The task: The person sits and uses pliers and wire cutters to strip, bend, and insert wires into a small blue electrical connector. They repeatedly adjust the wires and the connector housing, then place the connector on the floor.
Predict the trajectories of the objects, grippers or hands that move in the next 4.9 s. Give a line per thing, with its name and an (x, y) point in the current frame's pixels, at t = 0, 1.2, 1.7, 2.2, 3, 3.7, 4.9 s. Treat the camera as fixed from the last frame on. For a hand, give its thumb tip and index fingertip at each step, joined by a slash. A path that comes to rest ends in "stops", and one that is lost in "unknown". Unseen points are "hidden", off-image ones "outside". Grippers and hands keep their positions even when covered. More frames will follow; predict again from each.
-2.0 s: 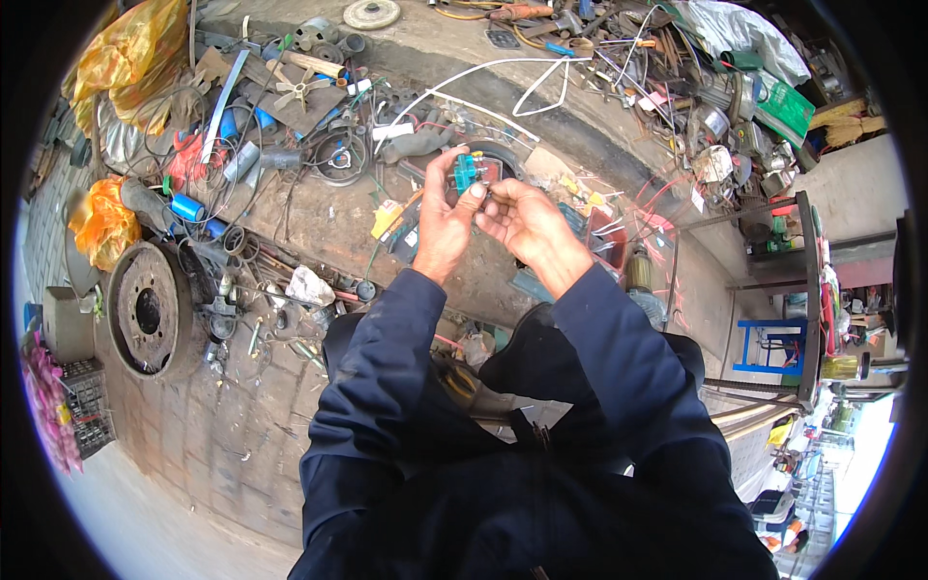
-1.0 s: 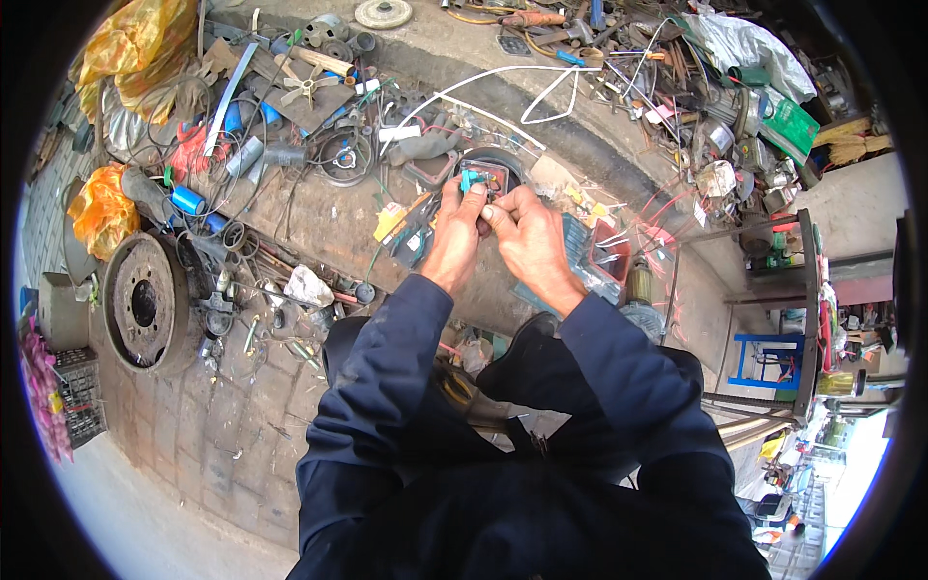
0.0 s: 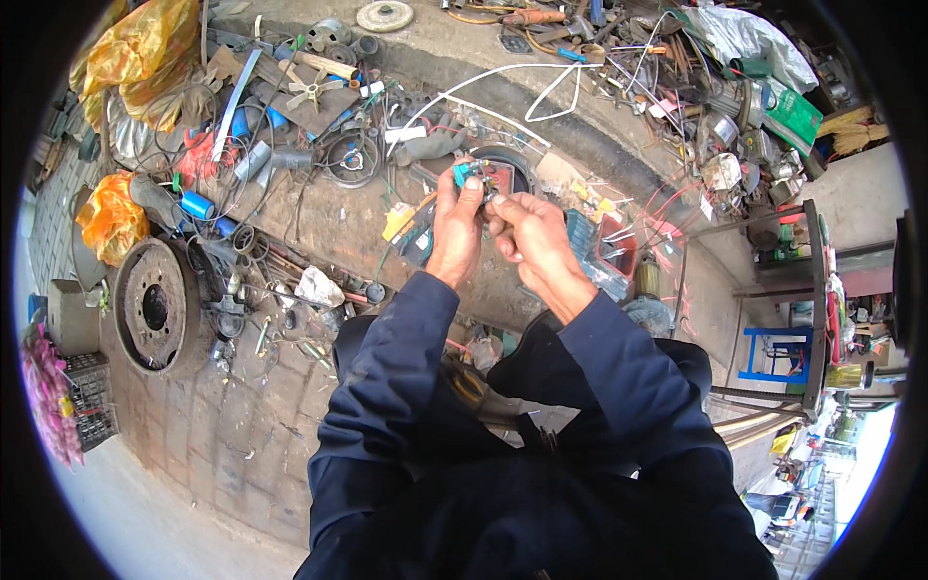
small blue-green terminal connector block with wires: (470, 175) (443, 190) (436, 192) (434, 190) (478, 193) (489, 194) (454, 181)
left hand: (473, 178)/(475, 163) (427, 177)/(443, 175) (416, 175)/(433, 173) (420, 176)/(431, 173) (476, 188)/(476, 168) (493, 191)/(490, 168) (446, 171)/(454, 167)
right hand: (497, 200)/(491, 212) (472, 341)/(475, 345) (459, 330)/(462, 334) (476, 269)/(472, 276) (500, 219)/(501, 202) (511, 217)/(508, 209) (490, 261)/(501, 266)

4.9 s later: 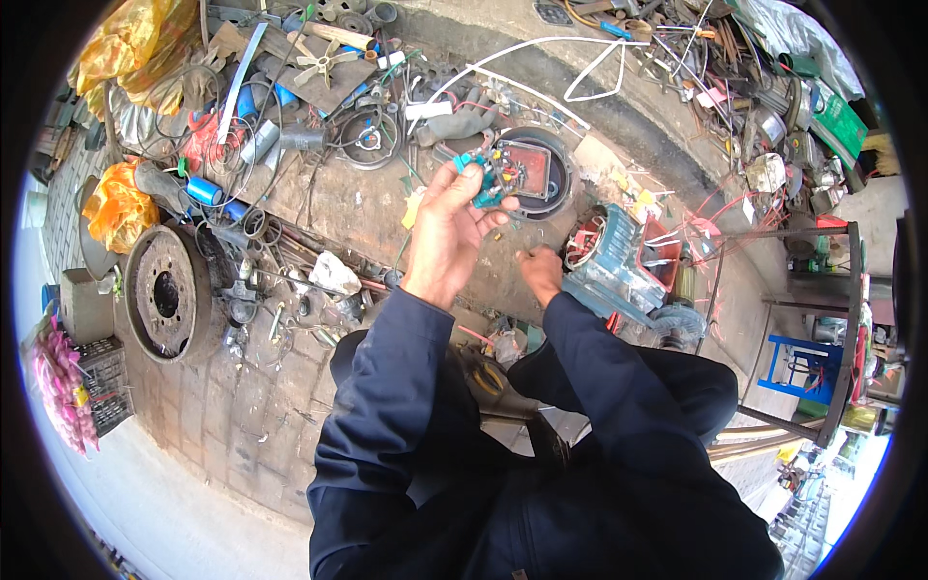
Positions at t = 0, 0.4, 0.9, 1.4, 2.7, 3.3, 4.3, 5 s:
small blue-green terminal connector block with wires: (483, 177) (507, 179) (537, 184) (538, 182) (549, 192) (548, 191) (549, 194) (556, 200)
left hand: (472, 166)/(483, 159) (504, 172)/(508, 155) (533, 178)/(533, 158) (531, 175)/(535, 162) (543, 181)/(552, 168) (540, 181)/(551, 173) (542, 182)/(554, 173) (546, 185)/(562, 176)
right hand: (519, 252)/(530, 257) (538, 185)/(540, 202) (552, 192)/(552, 202) (558, 194)/(556, 196) (562, 182)/(565, 194) (561, 186)/(561, 188) (570, 176)/(569, 187) (576, 168)/(573, 175)

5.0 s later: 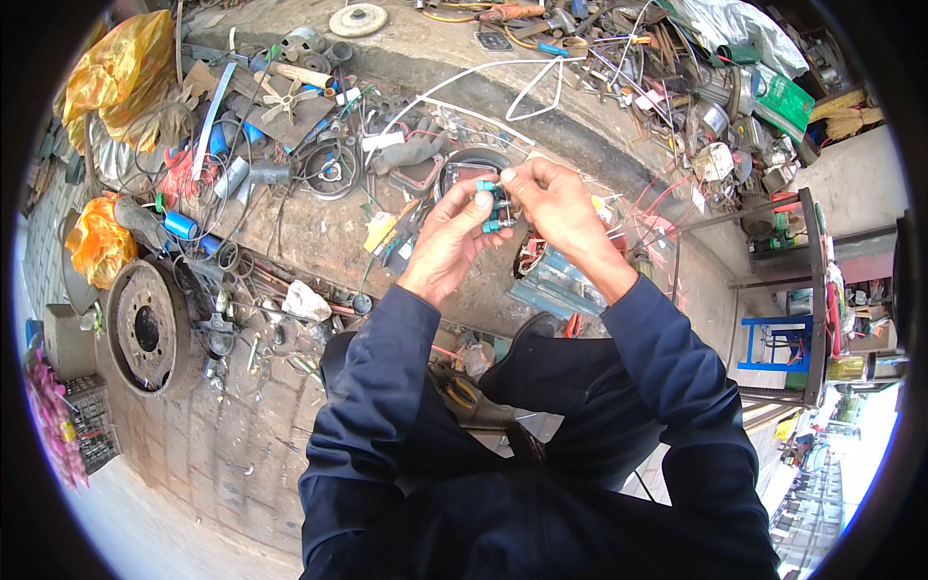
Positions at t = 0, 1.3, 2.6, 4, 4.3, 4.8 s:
small blue-green terminal connector block with wires: (494, 204) (402, 212) (467, 227) (487, 244) (486, 251) (478, 240)
black-handled pliers: hidden hidden (533, 350) (507, 345) (503, 341) (538, 303)
left hand: (482, 191)/(498, 183) (380, 187)/(419, 178) (459, 197)/(490, 208) (481, 212)/(511, 229) (485, 220)/(514, 236) (493, 235)/(489, 241)
right hand: (509, 174)/(509, 182) (456, 383)/(462, 374) (526, 370)/(507, 375) (513, 340)/(481, 360) (511, 347)/(494, 371) (558, 315)/(563, 289)

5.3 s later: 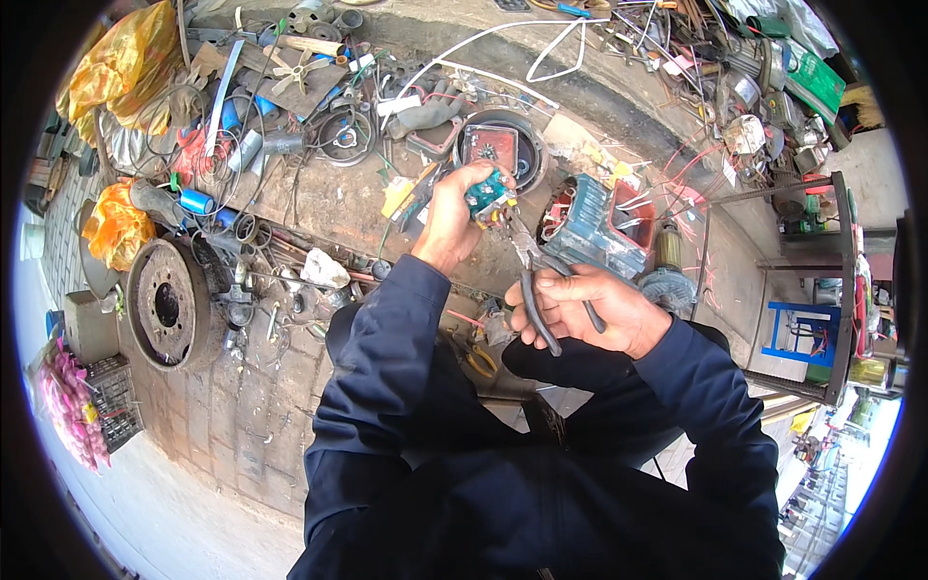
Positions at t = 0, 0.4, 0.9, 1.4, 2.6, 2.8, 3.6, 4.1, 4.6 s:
small blue-green terminal connector block with wires: (487, 194) (495, 199) (498, 205) (514, 229) (486, 199) (487, 204) (502, 222) (468, 185) (460, 172)
black-handled pliers: (539, 275) (543, 277) (543, 283) (539, 291) (551, 265) (552, 269) (548, 257) (551, 252) (537, 287)
left hand: (483, 163)/(504, 176) (492, 169)/(516, 184) (502, 179)/(522, 196) (521, 206)/(528, 222) (487, 168)/(512, 186) (489, 174)/(514, 189) (504, 196)/(510, 208) (463, 158)/(489, 166) (445, 152)/(469, 147)
right hand: (543, 281)/(515, 297) (546, 282)/(514, 302) (549, 294)/(519, 309) (537, 318)/(529, 323) (564, 262)/(525, 283) (564, 266)/(523, 288) (561, 277)/(574, 256) (539, 263)/(532, 261) (519, 282)/(521, 286)

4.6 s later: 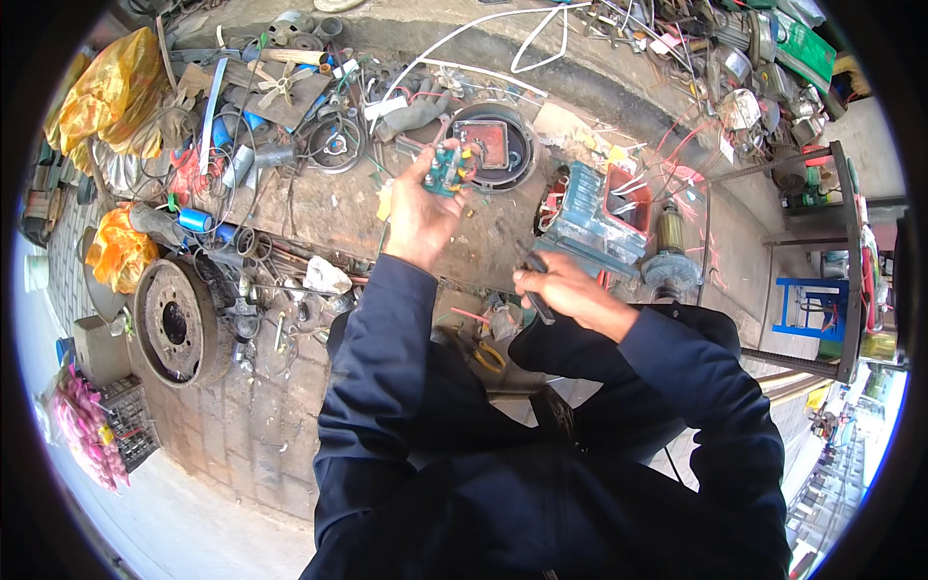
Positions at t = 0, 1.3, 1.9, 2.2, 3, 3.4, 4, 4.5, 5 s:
small blue-green terminal connector block with wires: (447, 170) (462, 188) (475, 180) (480, 185) (478, 188) (463, 185) stops
black-handled pliers: (535, 280) (502, 247) stops
left hand: (430, 151)/(454, 143) (449, 155)/(463, 160) (464, 147)/(478, 156) (462, 147)/(486, 161) (468, 163)/(471, 187) (441, 151)/(472, 171) (453, 159)/(472, 179) stops
right hand: (516, 276)/(519, 280) (474, 163)/(482, 171) (498, 164)/(501, 170) (506, 167)/(503, 174) (496, 185)/(506, 188) (480, 170)/(486, 183) (488, 175)/(498, 186) stops

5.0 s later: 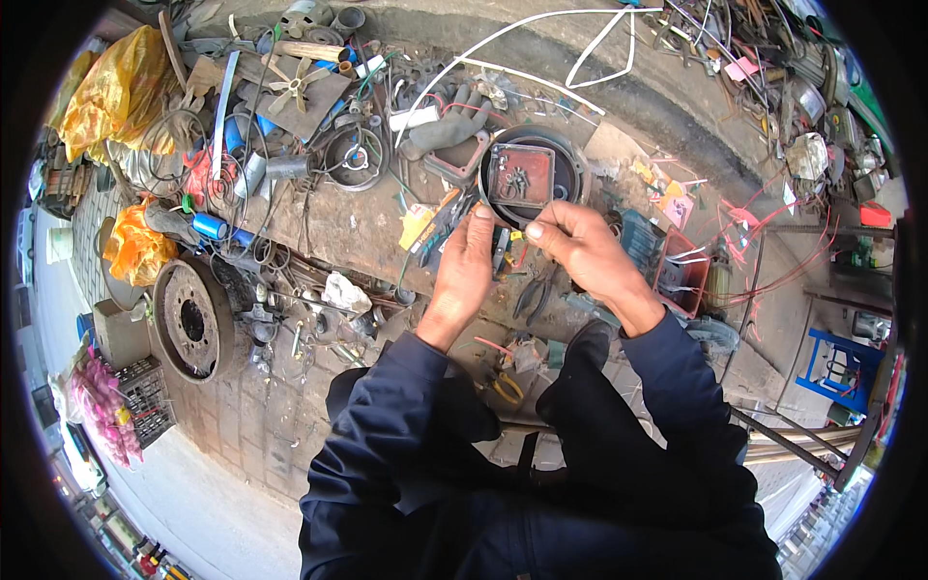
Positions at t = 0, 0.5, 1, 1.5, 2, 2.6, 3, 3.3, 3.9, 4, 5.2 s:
left hand: (486, 206)/(503, 225) (483, 208)/(502, 229) (493, 215)/(488, 229) (471, 210)/(503, 232) (489, 214)/(494, 226) (492, 217)/(485, 232) (484, 214)/(501, 233) (486, 215)/(488, 231) (493, 218)/(492, 233) (474, 212)/(504, 231) (480, 211)/(498, 227)
right hand: (527, 231)/(533, 242) (523, 236)/(519, 240) (521, 231)/(519, 241) (515, 235)/(513, 251) (518, 231)/(522, 242) (520, 233)/(526, 243) (520, 237)/(524, 247) (516, 231)/(525, 240) (520, 234)/(530, 238) (517, 230)/(519, 243) (519, 227)/(521, 245)

